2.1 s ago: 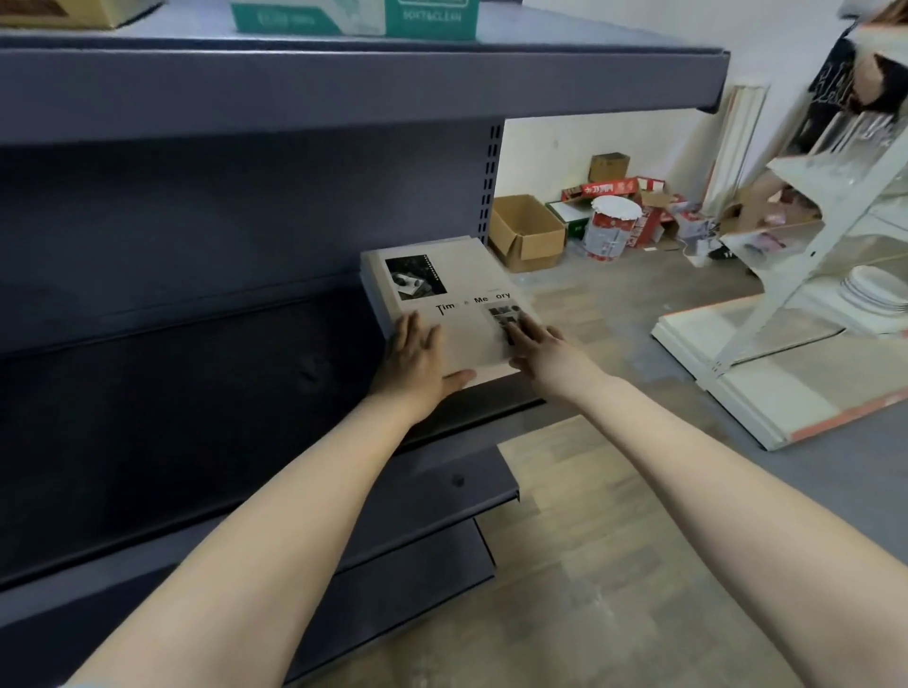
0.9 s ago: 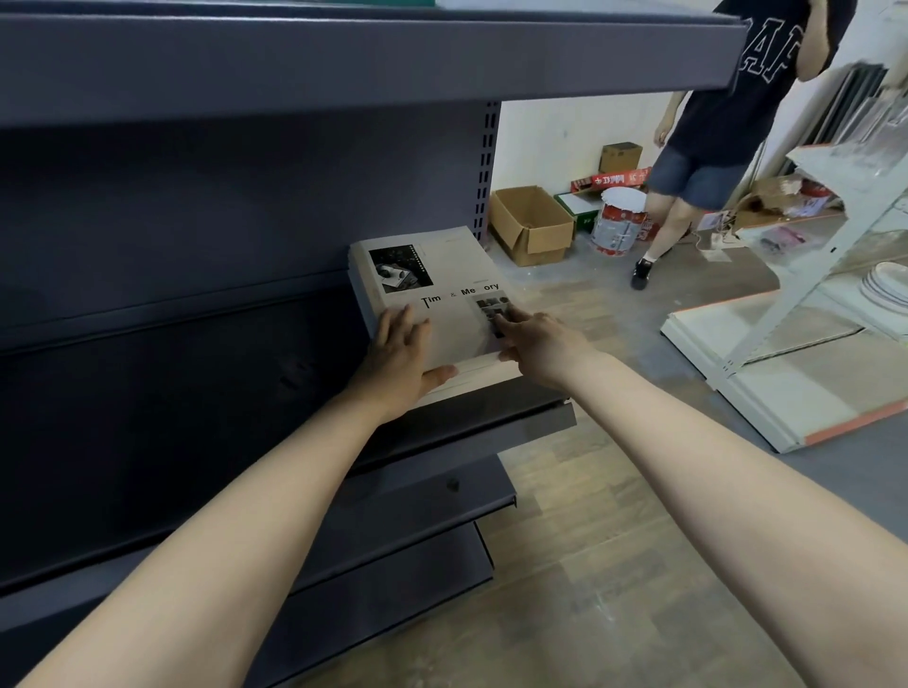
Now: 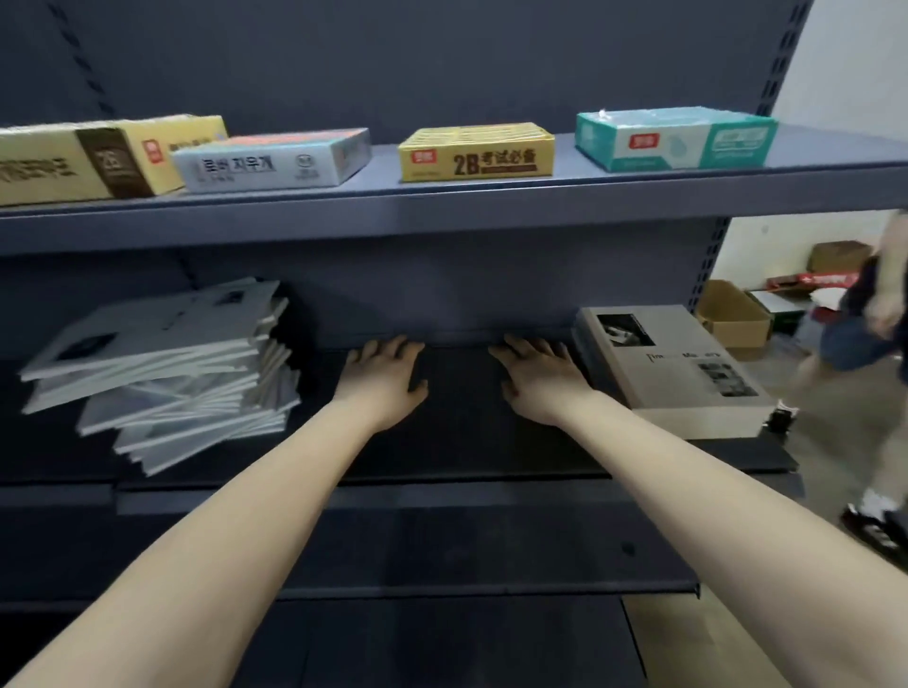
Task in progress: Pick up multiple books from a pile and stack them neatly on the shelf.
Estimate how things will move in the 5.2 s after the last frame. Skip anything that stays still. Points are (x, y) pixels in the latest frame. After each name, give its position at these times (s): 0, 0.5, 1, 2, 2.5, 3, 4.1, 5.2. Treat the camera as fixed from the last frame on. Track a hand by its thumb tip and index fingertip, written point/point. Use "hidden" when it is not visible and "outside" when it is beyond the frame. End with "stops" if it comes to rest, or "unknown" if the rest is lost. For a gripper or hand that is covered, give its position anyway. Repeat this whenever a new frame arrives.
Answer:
grey Time Memory notebook with POST stamp cover: (156, 325) (156, 325) (156, 325) (173, 333) (232, 361) (270, 343) (635, 412) (686, 395)
left hand: (429, 375)/(422, 331) (233, 374)/(229, 330) (46, 420)/(38, 369) (37, 426)/(14, 365) (136, 421)/(156, 369) (243, 388)/(243, 351) (579, 432)/(651, 425) (691, 462)/(672, 432)
right hand: (504, 380)/(490, 341) (343, 359)/(322, 320) (157, 371)/(136, 324) (166, 373)/(130, 347) (277, 396)/(245, 367) (343, 385)/(282, 350) (740, 509)/(668, 439) (795, 495)/(751, 429)

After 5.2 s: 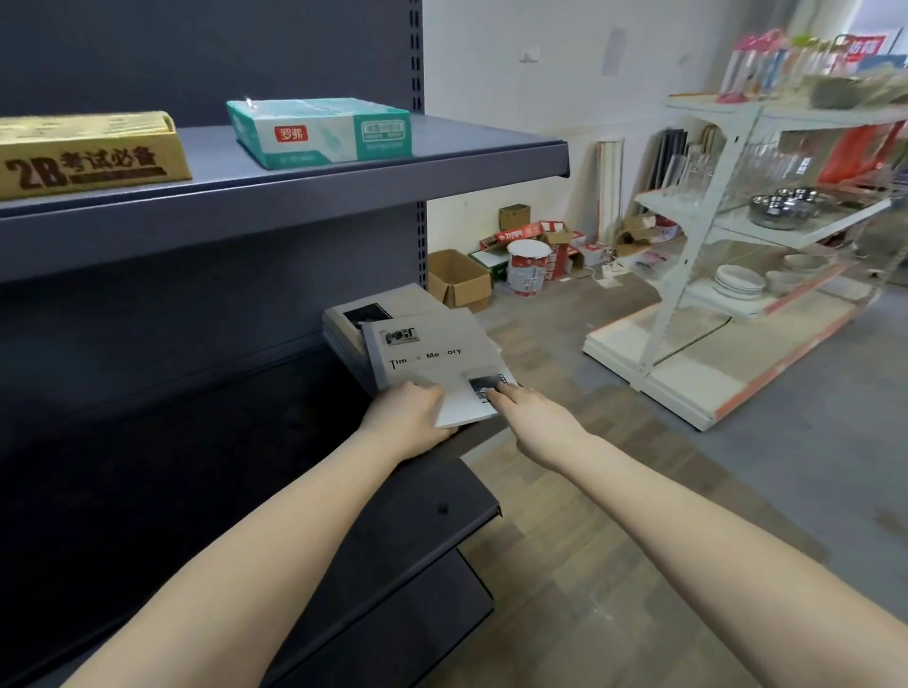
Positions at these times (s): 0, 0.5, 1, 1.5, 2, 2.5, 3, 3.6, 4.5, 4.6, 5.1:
grey Time Memory notebook with POST stamp cover: (437, 366) (425, 346) (415, 337) (408, 336) (409, 336) (407, 336) (391, 321) stops
left hand: (456, 423)/(436, 403) (456, 397)/(428, 366) (447, 377)/(423, 347) (443, 374)/(420, 344) (433, 387)/(414, 348) (437, 382)/(410, 340) (393, 429)/(318, 373) (217, 531)/(159, 467) outside outside outside
right hand: (527, 416)/(488, 377) (479, 389)/(477, 355) (471, 368)/(461, 340) (466, 362)/(461, 335) (472, 361)/(455, 339) (471, 360)/(452, 334) (448, 393)/(440, 337) (289, 483)/(267, 427) outside outside outside

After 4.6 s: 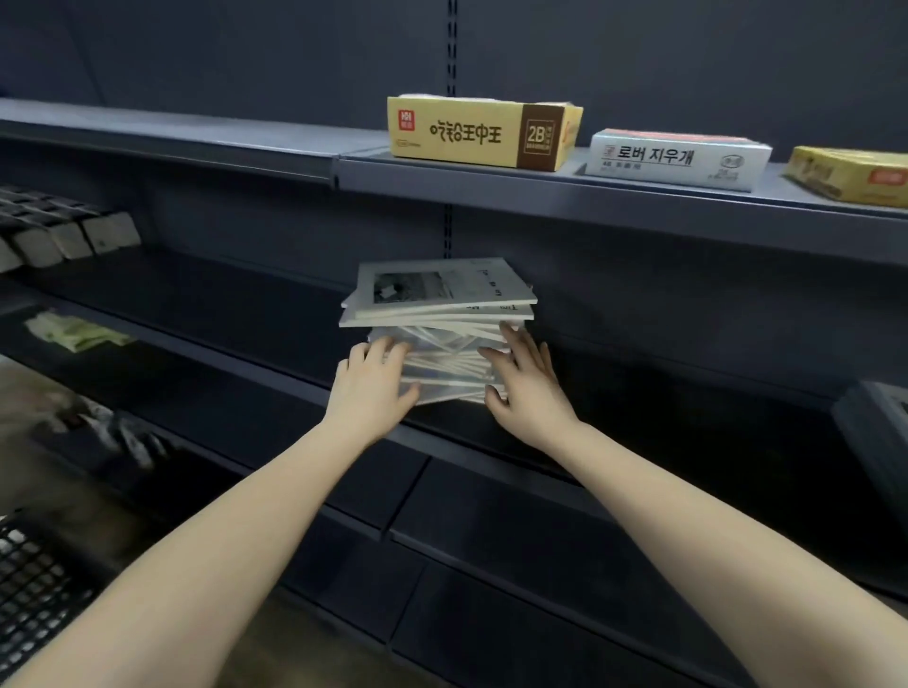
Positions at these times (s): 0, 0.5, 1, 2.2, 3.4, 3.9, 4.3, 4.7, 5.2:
grey Time Memory notebook with landscape photo: (441, 284) (441, 284) (443, 285) (510, 332) outside outside outside outside outside
left hand: (415, 381)/(407, 341) (335, 370)/(331, 335) (317, 359)/(315, 323) (494, 383)/(503, 347) outside outside outside outside outside
right hand: (489, 382)/(480, 344) (395, 354)/(396, 330) (414, 342)/(389, 283) (583, 407)/(557, 363) outside outside outside outside outside

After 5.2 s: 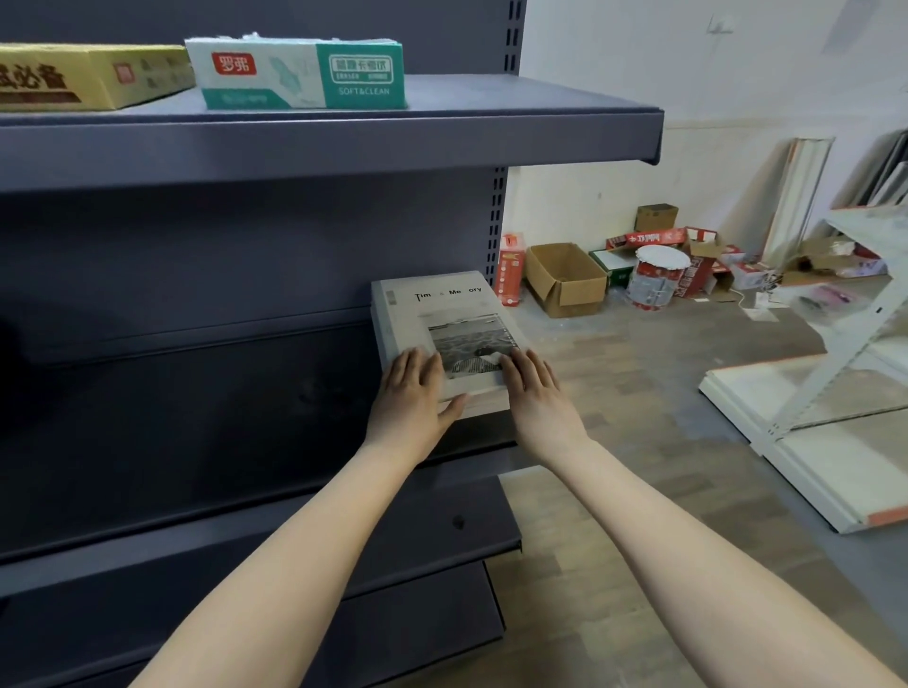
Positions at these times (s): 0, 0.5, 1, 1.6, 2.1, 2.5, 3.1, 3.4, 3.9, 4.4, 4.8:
grey Time Memory notebook with landscape photo: (454, 335) (451, 331) (451, 326) (453, 326) (446, 310) stops
left hand: (465, 391)/(433, 346) (460, 382)/(433, 342) (458, 376)/(430, 338) (459, 377)/(430, 337) (400, 412)/(372, 357) (256, 422)/(262, 370) outside outside outside outside outside
right hand: (528, 426)/(516, 377) (516, 414)/(510, 364) (514, 408)/(508, 357) (506, 411)/(506, 343) (510, 426)/(491, 360) (354, 425)/(327, 378) outside outside outside outside outside

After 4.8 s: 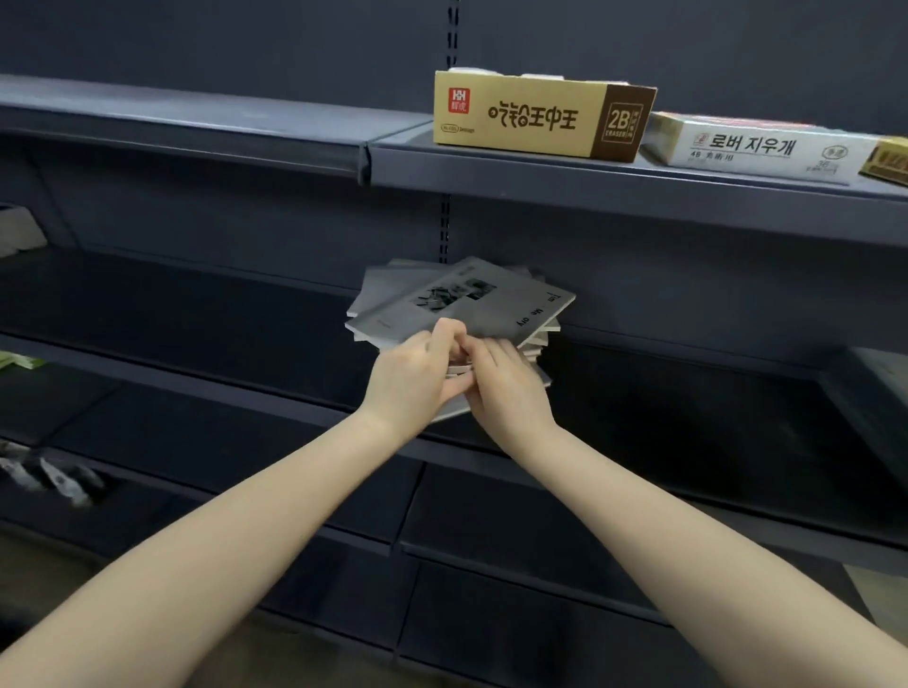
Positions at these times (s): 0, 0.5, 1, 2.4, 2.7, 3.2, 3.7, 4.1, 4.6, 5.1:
grey Time Memory notebook with photo collage: (465, 308) (484, 325) (523, 337) outside outside outside outside stops
left hand: (472, 369)/(457, 339) (436, 380)/(444, 361) (470, 394)/(518, 377) outside outside outside outside outside outside outside
right hand: (470, 376)/(460, 346) (547, 398)/(530, 372) (597, 398)/(577, 377) outside outside outside outside outside outside outside

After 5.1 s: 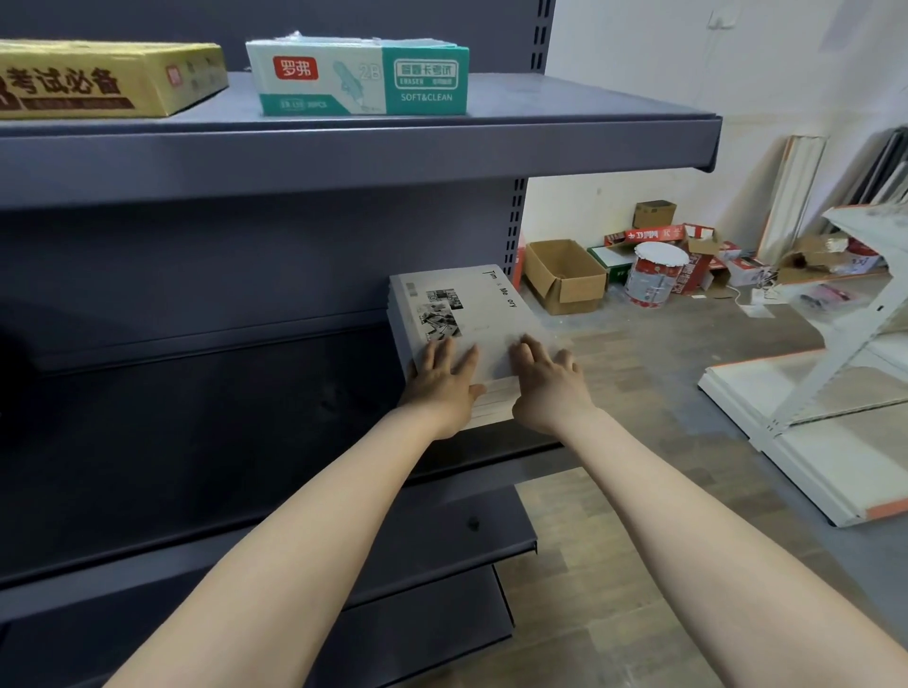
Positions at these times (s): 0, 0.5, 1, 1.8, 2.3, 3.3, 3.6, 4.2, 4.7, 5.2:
grey Time Memory notebook with POST stamp cover: hidden outside outside outside outside (48, 376) (130, 356) (413, 323) (492, 348) (493, 337)
left hand: (481, 380)/(473, 340) (350, 416)/(350, 366) outside outside outside outside outside (293, 390)/(349, 335) (445, 423)/(460, 375) (490, 411)/(477, 356)
right hand: (528, 398)/(518, 347) (407, 381)/(385, 367) outside outside outside outside (58, 408)/outside (424, 373)/(384, 360) (515, 431)/(514, 375) (518, 391)/(521, 357)

